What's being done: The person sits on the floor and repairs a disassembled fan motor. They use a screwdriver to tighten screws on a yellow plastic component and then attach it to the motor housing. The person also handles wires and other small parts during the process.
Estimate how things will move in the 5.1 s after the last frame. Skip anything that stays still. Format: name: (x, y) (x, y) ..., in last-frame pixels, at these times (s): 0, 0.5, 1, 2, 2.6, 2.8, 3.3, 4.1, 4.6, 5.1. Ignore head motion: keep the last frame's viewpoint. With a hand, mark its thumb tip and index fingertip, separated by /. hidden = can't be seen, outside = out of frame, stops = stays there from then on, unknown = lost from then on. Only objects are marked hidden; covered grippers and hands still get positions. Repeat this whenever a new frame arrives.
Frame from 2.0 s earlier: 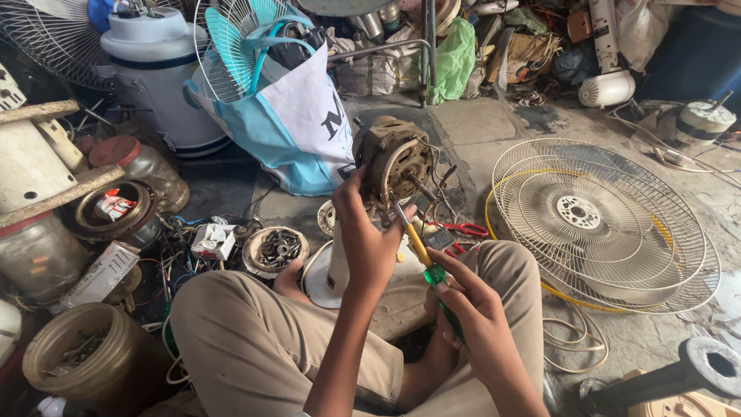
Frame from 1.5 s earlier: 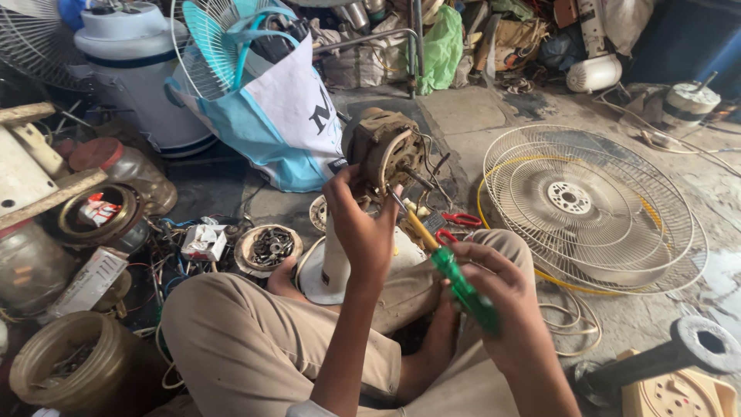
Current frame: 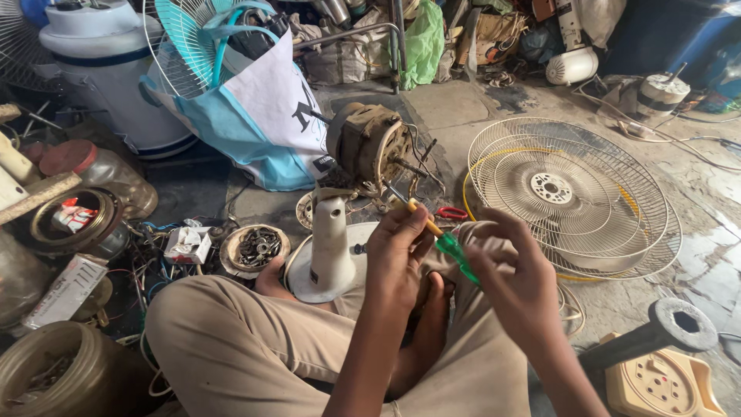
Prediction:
green-handled screwdriver: (445, 241) (456, 232) (451, 237) (371, 376) (371, 390) (357, 358) (365, 214) (371, 209) (372, 211) (376, 212)
left hand: (421, 209)/(417, 208) (426, 207)/(424, 210) (423, 203)/(421, 195) (360, 345)/(367, 329) (351, 348)/(359, 339) (342, 308)/(355, 305) (383, 198)/(381, 189) (390, 193)/(393, 183) (390, 192)/(390, 180) (398, 197)/(396, 183)
right hand: (474, 252)/(485, 217) (491, 266)/(495, 245) (469, 274)/(481, 265) (394, 180)/(393, 187) (399, 189)/(405, 187) (394, 190)/(402, 183) (402, 185)/(406, 182) (403, 181)/(405, 176) (404, 182)/(413, 176) (407, 187)/(417, 179)

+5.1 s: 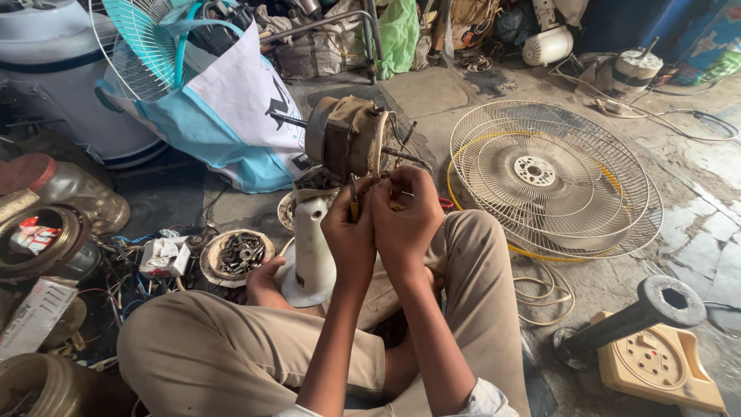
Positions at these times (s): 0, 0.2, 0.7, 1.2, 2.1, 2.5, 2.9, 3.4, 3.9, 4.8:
green-handled screwdriver: (354, 211) (353, 212) (359, 204) (348, 203) (351, 248) (353, 228) (343, 244) (339, 258) (324, 218) (312, 206)
dusty fan motor with wires: (350, 138) (350, 138) (348, 136) (348, 133) (347, 139) (348, 139) (344, 143) (339, 145) (327, 140) (342, 140)
left hand: (376, 193)/(373, 179) (371, 189)/(367, 178) (378, 182)/(369, 176) (363, 180)/(364, 183) (340, 196)/(345, 201) (360, 179)/(356, 193) (329, 183)/(337, 205) (330, 209)/(333, 211) (341, 182)/(329, 194) (335, 191)/(323, 189)
right hand: (385, 183)/(395, 173) (385, 176)/(391, 163) (392, 176)/(393, 173) (415, 195)/(406, 183) (384, 197)/(378, 191) (386, 196)/(380, 192) (391, 191)/(388, 187) (388, 191)/(383, 191) (406, 227)/(401, 225) (358, 201)/(366, 189)

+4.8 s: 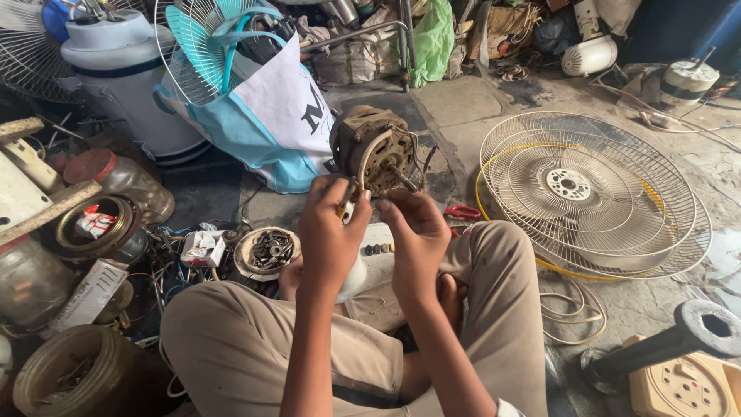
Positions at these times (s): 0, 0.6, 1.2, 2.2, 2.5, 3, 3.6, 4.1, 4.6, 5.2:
green-handled screwdriver: (344, 208) (330, 213) (330, 216) (342, 217) (341, 216) (339, 221) (339, 219) (335, 219) (394, 288) (477, 236)
left hand: (366, 195)/(354, 193) (361, 196)/(351, 195) (357, 196)/(354, 196) (354, 199)/(350, 196) (353, 204)/(352, 197) (354, 196)/(348, 183) (352, 197)/(349, 181) (350, 198)/(351, 185) (387, 216)/(394, 229) (441, 197)/(448, 197)
right hand: (387, 205)/(394, 195) (370, 196)/(377, 187) (372, 190)/(376, 185) (371, 190)/(379, 184) (372, 186)/(378, 190) (371, 188)/(379, 179) (376, 175)/(379, 195) (369, 185)/(376, 196) (405, 308)/(403, 277) (494, 266)/(504, 237)

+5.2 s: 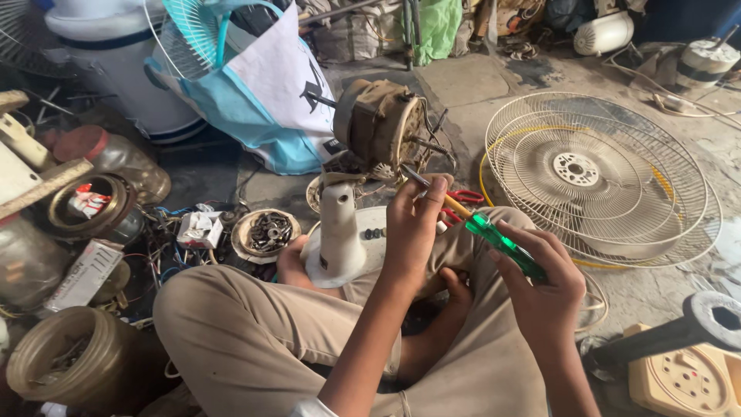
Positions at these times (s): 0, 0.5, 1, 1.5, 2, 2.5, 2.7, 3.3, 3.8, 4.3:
green-handled screwdriver: (476, 224) (477, 216) (477, 217) (479, 213) (485, 197) (484, 191) (483, 192) (480, 200) (481, 202) (475, 211)
left hand: (439, 181)/(447, 182) (446, 175)/(452, 177) (445, 174)/(452, 178) (442, 172)/(448, 176) (446, 159)/(439, 171) (444, 179)/(445, 160) (443, 175)/(445, 168) (408, 182)/(406, 182) (373, 78)/(381, 81) (370, 85)/(374, 87)
right hand: (493, 255)/(504, 225) (494, 246)/(505, 217) (492, 245)/(503, 217) (496, 242)/(502, 211) (529, 219)/(546, 185) (549, 192)/(535, 213) (531, 226)/(522, 197) (502, 228)/(496, 185) (502, 230)/(485, 189) (479, 228)/(481, 209)

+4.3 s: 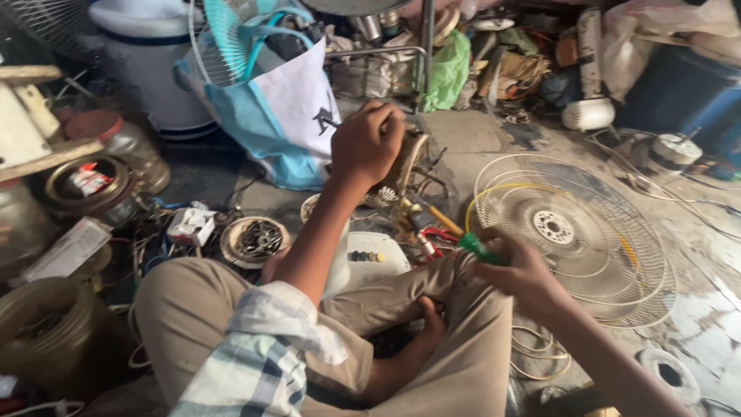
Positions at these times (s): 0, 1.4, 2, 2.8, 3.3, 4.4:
green-handled screwdriver: (469, 241) (460, 315) (422, 333) (413, 333) (411, 336) (419, 332)
left hand: (396, 116)/(398, 118) (401, 202)/(399, 194) (406, 194)/(407, 200) (414, 188)/(418, 200) (399, 199)/(401, 199) (351, 179)/(335, 163)
right hand: (471, 256)/(474, 241) (458, 324)/(448, 320) (417, 345)/(425, 331) (410, 345)/(421, 331) (408, 349)/(417, 330) (415, 343)/(414, 332)

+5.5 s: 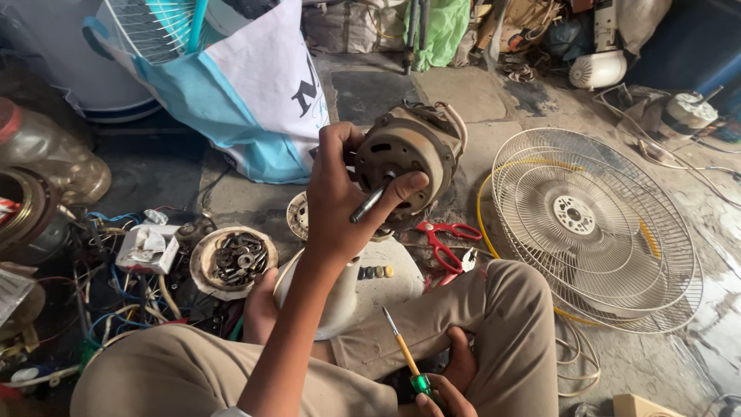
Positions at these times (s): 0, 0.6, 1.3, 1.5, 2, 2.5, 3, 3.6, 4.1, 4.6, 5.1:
green-handled screwdriver: (419, 381) (412, 376) (429, 360) (428, 365) (422, 366) (422, 362) (540, 261) (494, 351) (469, 354) (472, 354) (458, 362)
dusty fan motor with wires: (408, 162) (419, 181) (442, 173) (441, 174) (430, 181) (428, 173) (423, 174) (427, 179) (421, 187) (444, 196) (447, 196)
left hand: (422, 183)/(364, 146) (374, 127)/(398, 137) (401, 245)/(405, 234) (422, 261)/(422, 238) (413, 243)/(412, 238) (419, 232)/(433, 238) (408, 241)/(426, 241) (401, 264)/(419, 250) (386, 266)/(411, 278) (329, 240)/(346, 272) (211, 258)/(206, 245)
right hand: (421, 395)/(420, 382) (423, 390)/(411, 370) (423, 378)/(417, 343) (425, 376)/(417, 340) (414, 378)/(405, 346) (409, 368)/(402, 342) (508, 257)/(518, 232) (483, 358)/(475, 338) (466, 369)/(458, 336) (471, 370)/(467, 335) (460, 376)/(456, 341)

